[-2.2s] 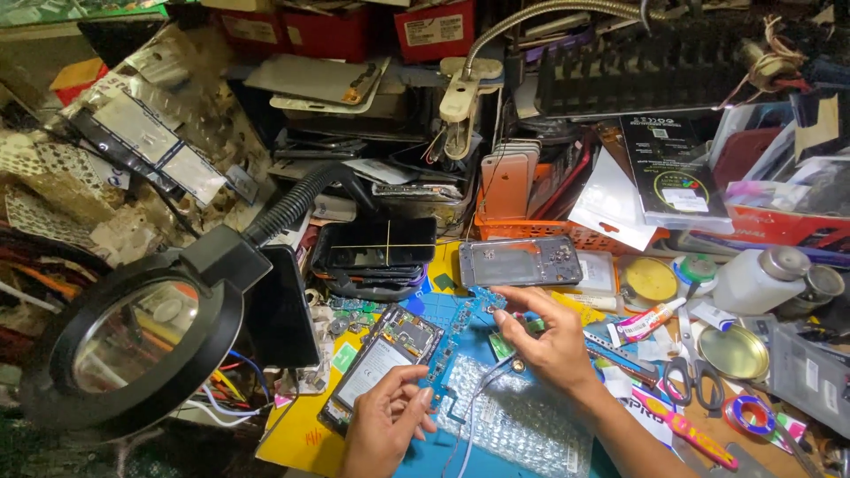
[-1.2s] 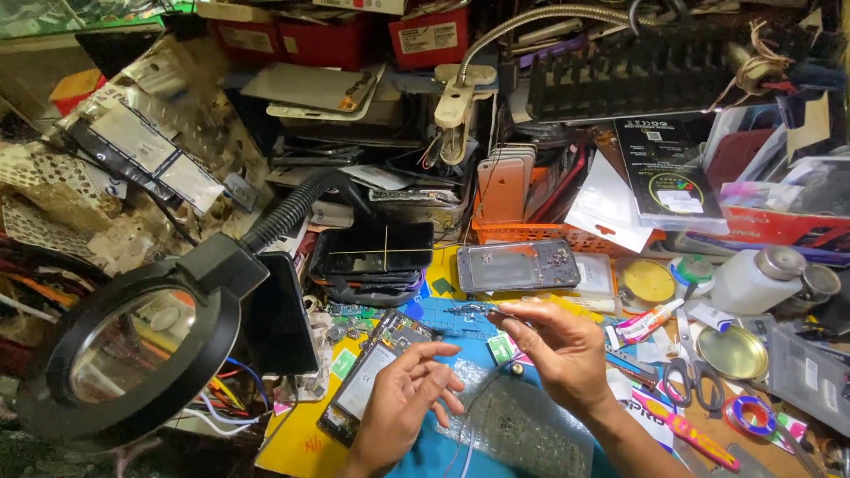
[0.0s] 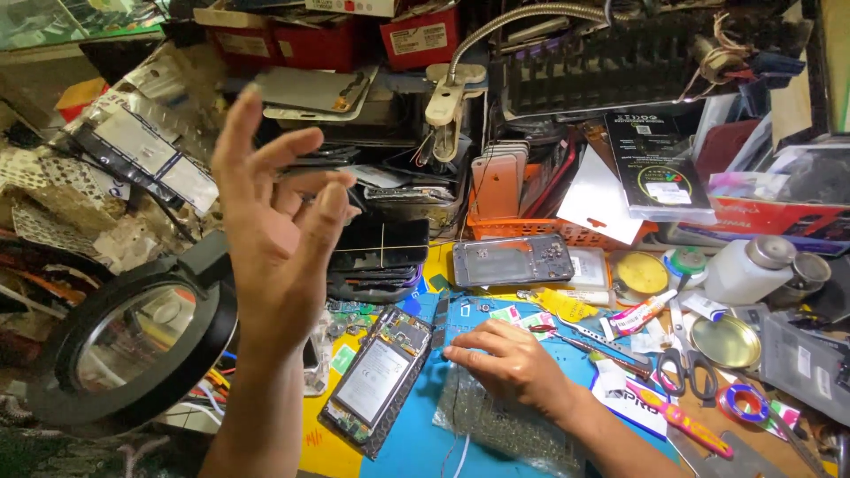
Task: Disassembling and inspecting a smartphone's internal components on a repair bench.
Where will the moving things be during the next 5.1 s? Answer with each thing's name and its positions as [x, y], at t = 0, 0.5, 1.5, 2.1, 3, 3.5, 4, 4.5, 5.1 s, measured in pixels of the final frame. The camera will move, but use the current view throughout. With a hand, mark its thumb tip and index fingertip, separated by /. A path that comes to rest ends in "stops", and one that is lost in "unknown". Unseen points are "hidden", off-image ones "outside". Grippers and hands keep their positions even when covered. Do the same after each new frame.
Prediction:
blue phone circuit board: [446, 319] [457, 313] [463, 310] [460, 337] [514, 355] [496, 354] [502, 350] [500, 352] [468, 325]
pink toothbrush: [677, 418] [677, 418] [677, 418] [677, 418] [670, 391] [574, 374] [597, 363] [569, 372] [614, 387]
left hand: [334, 184]/[255, 103] [448, 334]/[456, 299] [454, 328]/[467, 312] [453, 360]/[470, 335] [522, 375]/[531, 349] [513, 365]/[533, 347] [507, 363]/[527, 343] [514, 366]/[529, 342] [508, 429]/[521, 384]
right hand: [461, 361]/[446, 351] [476, 335]/[469, 323] [485, 332]/[474, 317] [487, 333]/[481, 325] [678, 405]/[670, 382] [567, 378]/[556, 341] [590, 377]/[593, 339] [573, 386]/[560, 352] [620, 402]/[603, 368]

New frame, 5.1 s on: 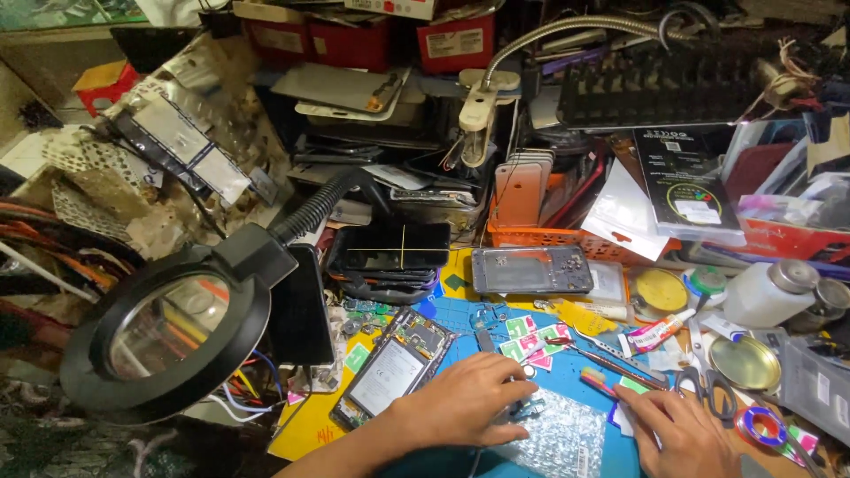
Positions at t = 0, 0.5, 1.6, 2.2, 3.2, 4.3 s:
blue phone circuit board: [486, 332] [482, 341] [525, 348] [519, 333] [485, 336] [485, 336]
pink toothbrush: [627, 404] [626, 397] [596, 307] [589, 340] [561, 357] [565, 368]
left hand: [524, 440]/[538, 396] [458, 346]/[471, 313] [528, 367]/[519, 352] [532, 345]/[551, 345] [516, 294]/[515, 271] outside
right hand: [632, 420]/[617, 384] [629, 413]/[624, 387] [595, 314]/[582, 298] [581, 354]/[580, 323] [559, 362]/[551, 346] [546, 359]/[547, 339]

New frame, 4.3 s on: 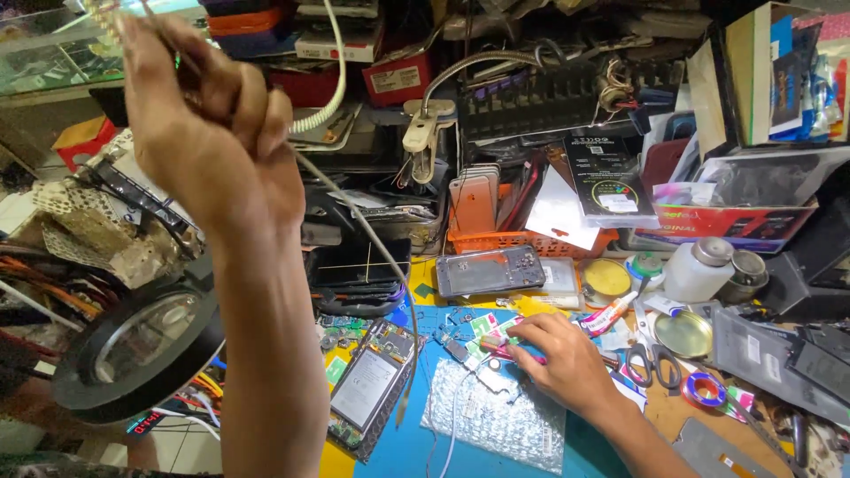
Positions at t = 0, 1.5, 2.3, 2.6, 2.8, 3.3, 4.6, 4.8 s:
pink toothbrush: [525, 356] [568, 349] [568, 349] [568, 349] [575, 350] [555, 336] [566, 342] [562, 345]
white USB cable: [359, 219] [475, 235] [440, 284] [438, 282] [430, 283] stops
white power lead with thin wires: [453, 425] [441, 469] stops
left hand: [133, 43]/[196, 56] [450, 256]/[462, 268] [556, 379]/[571, 360] [555, 370]/[570, 351] [536, 366]/[555, 346] [527, 357]/[540, 346] [526, 360]/[534, 350] [522, 359]/[532, 352]
right hand: [509, 350]/[510, 332] [427, 477]/[424, 456] [544, 402]/[531, 376] [577, 381]/[573, 354] [573, 366]/[572, 342] [554, 363]/[553, 347] [569, 390]/[548, 358] [574, 391]/[542, 361]

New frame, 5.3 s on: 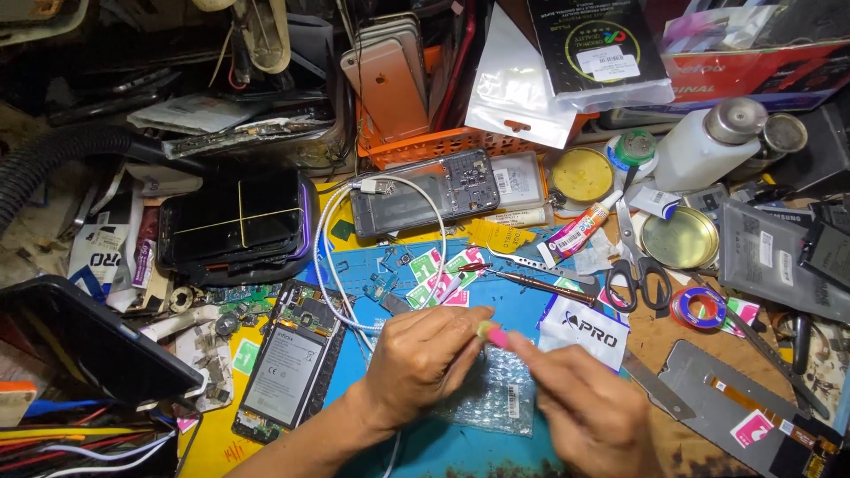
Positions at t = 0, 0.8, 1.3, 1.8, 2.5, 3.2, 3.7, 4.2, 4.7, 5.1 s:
pink toothbrush: [531, 355] [560, 354] [545, 346] [557, 362] [543, 385] [552, 380] [566, 398] [552, 379] [579, 373] [546, 382]
left hand: [480, 331]/[491, 312] [482, 332]/[490, 317] [483, 336]/[490, 328] [483, 343]/[494, 327] [481, 341]/[500, 301] [489, 350]/[511, 304] [489, 352]/[510, 303] [484, 350]/[506, 314] [493, 355]/[510, 319] [488, 352]/[509, 321]
right hand: [537, 378]/[515, 338] [558, 365]/[549, 331] [547, 356]/[533, 329] [548, 365]/[529, 336] [550, 388]/[518, 353] [557, 387]/[515, 345] [579, 406]/[536, 372] [565, 380]/[516, 357] [578, 382]/[557, 351] [558, 387]/[515, 359]

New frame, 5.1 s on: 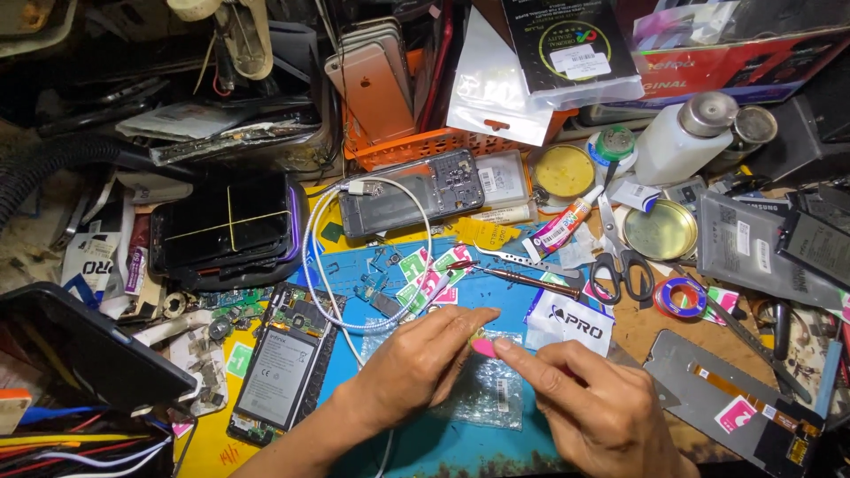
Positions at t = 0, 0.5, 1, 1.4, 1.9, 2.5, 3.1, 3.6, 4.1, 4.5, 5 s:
pink toothbrush: [525, 364] [553, 333] [519, 361] [534, 340] [538, 349] [526, 366] [543, 346] [525, 354] [535, 359] [523, 357] [551, 363]
left hand: [475, 343]/[495, 311] [485, 346]/[501, 313] [475, 345]/[496, 318] [479, 346]/[492, 315] [479, 349]/[500, 314] [478, 351]/[501, 316] [473, 339]/[493, 294] [476, 342]/[487, 317] stops
right hand: [543, 374]/[501, 347] [575, 340]/[543, 316] [538, 364]/[506, 342] [553, 347]/[519, 324] [546, 363]/[530, 331] [545, 381]/[503, 351] [544, 358]/[533, 323] [528, 365]/[510, 335] [531, 372]/[516, 338] [528, 376]/[502, 341] [552, 377]/[541, 346]

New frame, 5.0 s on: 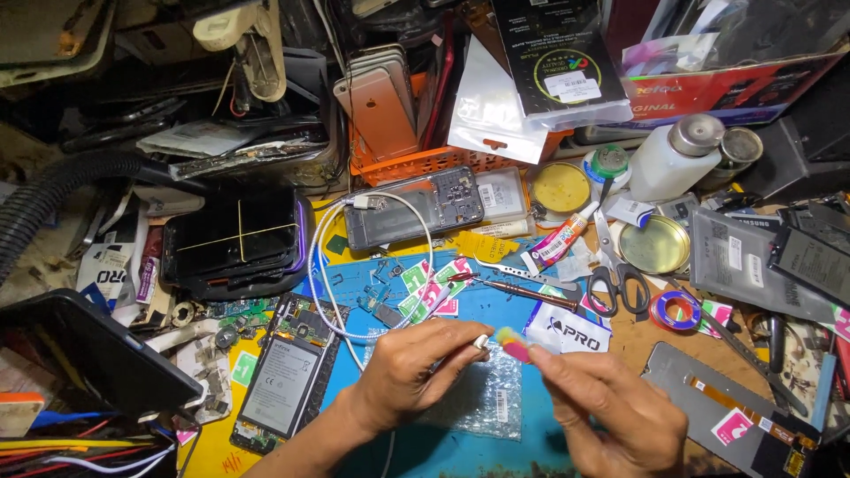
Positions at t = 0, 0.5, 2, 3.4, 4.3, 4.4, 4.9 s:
pink toothbrush: [547, 370] [516, 367] [528, 359] [535, 368] stops
right hand: [549, 384]/[537, 354] [524, 378]/[502, 354] [534, 373]/[514, 337] [536, 381]/[515, 348] [537, 379]/[515, 337] [537, 392]/[510, 354] [544, 382]/[516, 352]

